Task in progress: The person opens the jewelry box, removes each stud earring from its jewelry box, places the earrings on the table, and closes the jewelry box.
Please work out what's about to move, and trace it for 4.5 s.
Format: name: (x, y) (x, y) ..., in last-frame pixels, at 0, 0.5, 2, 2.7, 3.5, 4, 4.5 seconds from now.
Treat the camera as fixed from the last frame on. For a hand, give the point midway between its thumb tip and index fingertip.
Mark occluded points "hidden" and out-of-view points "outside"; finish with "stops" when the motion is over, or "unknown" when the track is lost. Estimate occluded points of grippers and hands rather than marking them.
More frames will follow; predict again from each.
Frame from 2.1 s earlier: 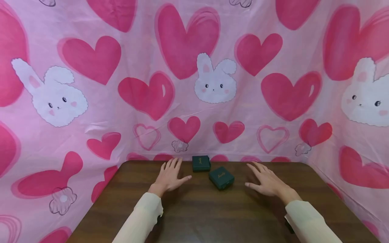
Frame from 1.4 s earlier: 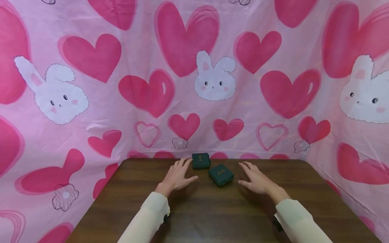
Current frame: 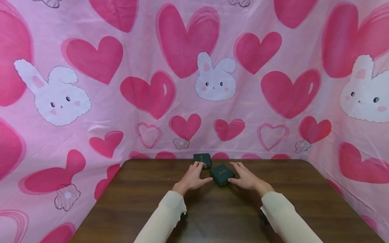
left hand: (209, 174) (214, 171) (217, 167) (219, 170) (218, 173) stops

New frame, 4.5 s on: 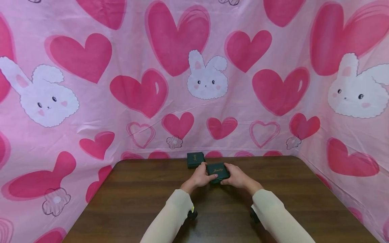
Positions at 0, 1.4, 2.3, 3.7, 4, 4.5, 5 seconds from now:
dark green jewelry box lid with gold lettering: (218, 171) (216, 172) (214, 173) (208, 176) (206, 178) (205, 180) (204, 181)
dark green jewelry box base: (218, 175) (216, 177) (215, 178) (208, 182) (207, 183) (205, 185) (204, 187)
left hand: (212, 171) (210, 172) (208, 173) (202, 177) (201, 178) (199, 180) (198, 182)
right hand: (222, 174) (221, 176) (219, 176) (213, 180) (211, 181) (210, 184) (209, 185)

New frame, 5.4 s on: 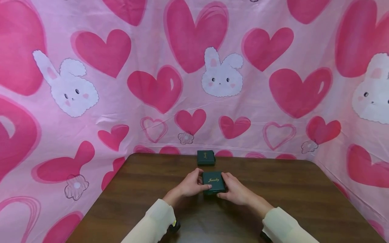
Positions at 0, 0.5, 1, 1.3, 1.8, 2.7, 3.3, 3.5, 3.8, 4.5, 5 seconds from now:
dark green jewelry box lid with gold lettering: (213, 181) (214, 183) (215, 186) (216, 186) (217, 187) (218, 188) (217, 190) stops
dark green jewelry box base: (213, 186) (214, 189) (215, 191) (216, 192) (217, 192) (218, 193) (216, 196) stops
left hand: (208, 181) (208, 184) (209, 186) (210, 187) (211, 187) (213, 189) (210, 194) stops
right hand: (218, 186) (218, 188) (219, 191) (220, 192) (222, 193) (223, 194) (223, 195) (222, 194) (219, 194) (215, 195) (214, 196)

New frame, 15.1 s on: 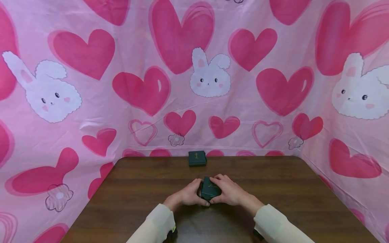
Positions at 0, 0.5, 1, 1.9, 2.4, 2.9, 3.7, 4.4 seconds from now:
dark green jewelry box lid with gold lettering: (213, 188) (214, 188) (215, 188) (217, 189) (219, 189) (220, 188) (222, 189) (225, 188)
right hand: (209, 192) (211, 193) (212, 193) (214, 193) (216, 193) (217, 193) (220, 193) (223, 192)

